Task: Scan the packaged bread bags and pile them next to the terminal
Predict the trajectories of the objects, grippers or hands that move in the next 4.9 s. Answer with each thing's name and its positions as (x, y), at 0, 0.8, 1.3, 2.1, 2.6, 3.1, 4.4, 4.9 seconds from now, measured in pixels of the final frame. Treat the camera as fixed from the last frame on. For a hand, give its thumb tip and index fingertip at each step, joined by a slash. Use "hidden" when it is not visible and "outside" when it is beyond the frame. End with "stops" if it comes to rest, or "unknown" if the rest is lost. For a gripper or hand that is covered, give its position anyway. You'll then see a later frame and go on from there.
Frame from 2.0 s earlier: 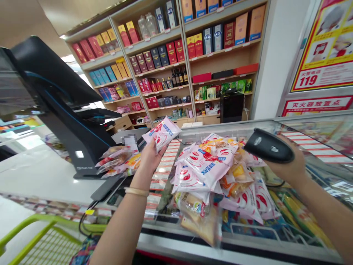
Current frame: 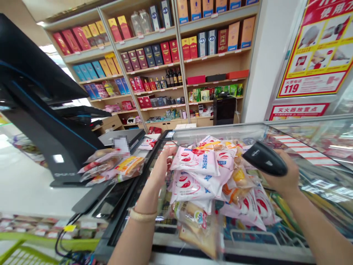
black barcode scanner: (265, 159) hidden hidden (269, 170) (258, 183) (255, 185) (230, 157) (266, 154)
pink strawberry puff bag: (149, 142) (148, 142) (149, 140) (153, 135) (162, 141) (150, 148) (156, 148) (199, 156)
left hand: (170, 147)/(178, 150) (155, 147)/(150, 143) unknown

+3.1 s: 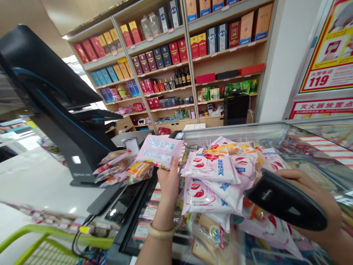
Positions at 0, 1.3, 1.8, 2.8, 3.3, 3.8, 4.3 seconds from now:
black barcode scanner: (286, 199) (252, 164) (296, 160) (289, 171) (288, 171) (297, 174) (273, 179)
pink strawberry puff bag: (160, 151) (167, 151) (213, 160) (202, 165) stops
orange-label clear bread bag: (139, 171) (139, 171) (139, 171) (141, 167) (143, 164) (176, 138) (181, 145)
left hand: (175, 156)/(174, 157) (178, 158)/(178, 155) (195, 161)/(209, 149) (150, 179)/(144, 163) (137, 164)/(142, 163) (171, 148)/(169, 146) (177, 155)/(173, 149)
right hand: (275, 197)/(270, 187) (251, 172)/(249, 166) (286, 165)/(297, 162) (280, 175)/(292, 171) (278, 176)/(290, 173) (283, 178)/(291, 170) (260, 184)/(264, 173)

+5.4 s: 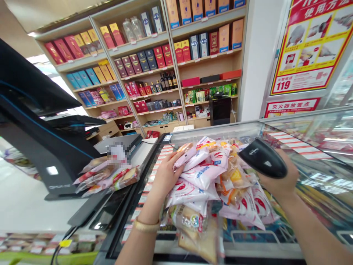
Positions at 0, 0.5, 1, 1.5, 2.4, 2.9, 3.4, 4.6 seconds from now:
black barcode scanner: (263, 158) (260, 163) (259, 164) (253, 163) (195, 151) (202, 148) (227, 140) (218, 139)
orange-label clear bread bag: (185, 153) (175, 162) (172, 164) stops
clear sandwich bread bag: (126, 177) (126, 177) (125, 175) (142, 161) (148, 157) (152, 155) (191, 159) (195, 159)
clear toast bread bag: (97, 163) (97, 163) (97, 163) (97, 163) (97, 163) (97, 163) (97, 163) (104, 147)
left hand: (183, 165)/(184, 153) (170, 168)/(172, 159) (138, 179)/(136, 172) (127, 165)/(131, 159) (131, 163)/(136, 153) (133, 161)/(138, 152) (195, 173)/(195, 153) (77, 152)/(89, 147)
right hand: (253, 162)/(261, 158) (251, 167)/(259, 162) (249, 167)/(258, 163) (247, 168)/(253, 162) (198, 159)/(197, 156) (202, 155)/(204, 150) (223, 148)/(230, 143) (214, 148)/(219, 140)

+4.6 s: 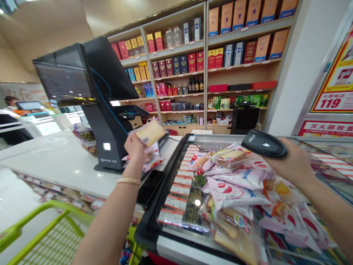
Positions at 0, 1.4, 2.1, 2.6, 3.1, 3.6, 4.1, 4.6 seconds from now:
black barcode scanner: (264, 144) (257, 139) (296, 143) (308, 149) (297, 151) (300, 150) (309, 153) (308, 166)
clear toast bread bag: (150, 133) (203, 135) (258, 149) (252, 157) stops
pink strawberry puff bag: (143, 153) (143, 153) (143, 153) (143, 153) (143, 157) (168, 149) (194, 140) (204, 152)
left hand: (132, 133)/(140, 131) (190, 140)/(192, 134) (242, 146)/(250, 144) (229, 157)/(233, 145) (169, 155)/(166, 156) (167, 147)/(169, 151) (184, 141)/(189, 140) (214, 161)/(217, 161)
right hand: (259, 153)/(264, 146) (251, 149)/(254, 144) (287, 153)/(292, 149) (298, 159)/(303, 152) (289, 161)/(296, 155) (290, 159)/(295, 153) (295, 163)/(296, 149) (295, 175)/(297, 169)

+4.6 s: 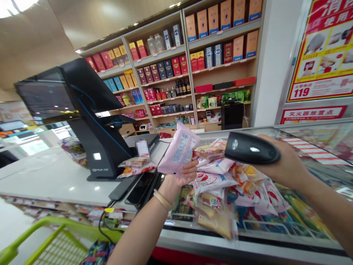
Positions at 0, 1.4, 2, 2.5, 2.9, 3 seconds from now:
black barcode scanner: (252, 149) (273, 140) (269, 146) (258, 149) stops
pink strawberry puff bag: (179, 149) (215, 145) (203, 149) stops
clear sandwich bread bag: (135, 163) (135, 163) (135, 163) (136, 164) (130, 152) (133, 147)
left hand: (193, 157)/(194, 156) (204, 139)/(203, 143) (174, 148)/(173, 143) (142, 166)/(145, 160) (114, 148)/(122, 147) (115, 148)/(123, 147)
right hand: (244, 157)/(246, 152) (270, 149)/(274, 142) (266, 154)/(271, 146) (253, 155)/(260, 148) (254, 155)/(259, 148) (256, 157)/(261, 149)

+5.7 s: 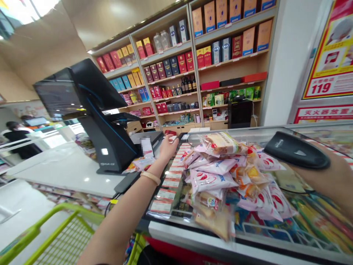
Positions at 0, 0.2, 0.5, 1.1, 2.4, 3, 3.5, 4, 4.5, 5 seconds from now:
black barcode scanner: (297, 151) (287, 152) (277, 156) (268, 167) (260, 168) hidden hidden (259, 174) (261, 185) (244, 180)
pink strawberry puff bag: (145, 162) (150, 162) (147, 163) (154, 149) (169, 159) (181, 186) (181, 186) (181, 186) hidden hidden
orange-label clear bread bag: (131, 168) (131, 168) (131, 168) (131, 168) (131, 168) (131, 168) (136, 163) (132, 152) (174, 170) (181, 173)
left hand: (178, 141)/(174, 137) (154, 157)/(146, 151) (146, 164)/(135, 163) (150, 152)/(144, 149) (165, 166)/(163, 162) (169, 191)/(169, 180) (145, 166)/(133, 163) (131, 155)/(139, 153) (165, 173)/(180, 166) (171, 178)/(185, 171)
right hand: (284, 160)/(293, 150) (280, 161)/(289, 151) (272, 164)/(278, 153) (261, 173)/(260, 164) (254, 175)/(254, 166) unknown

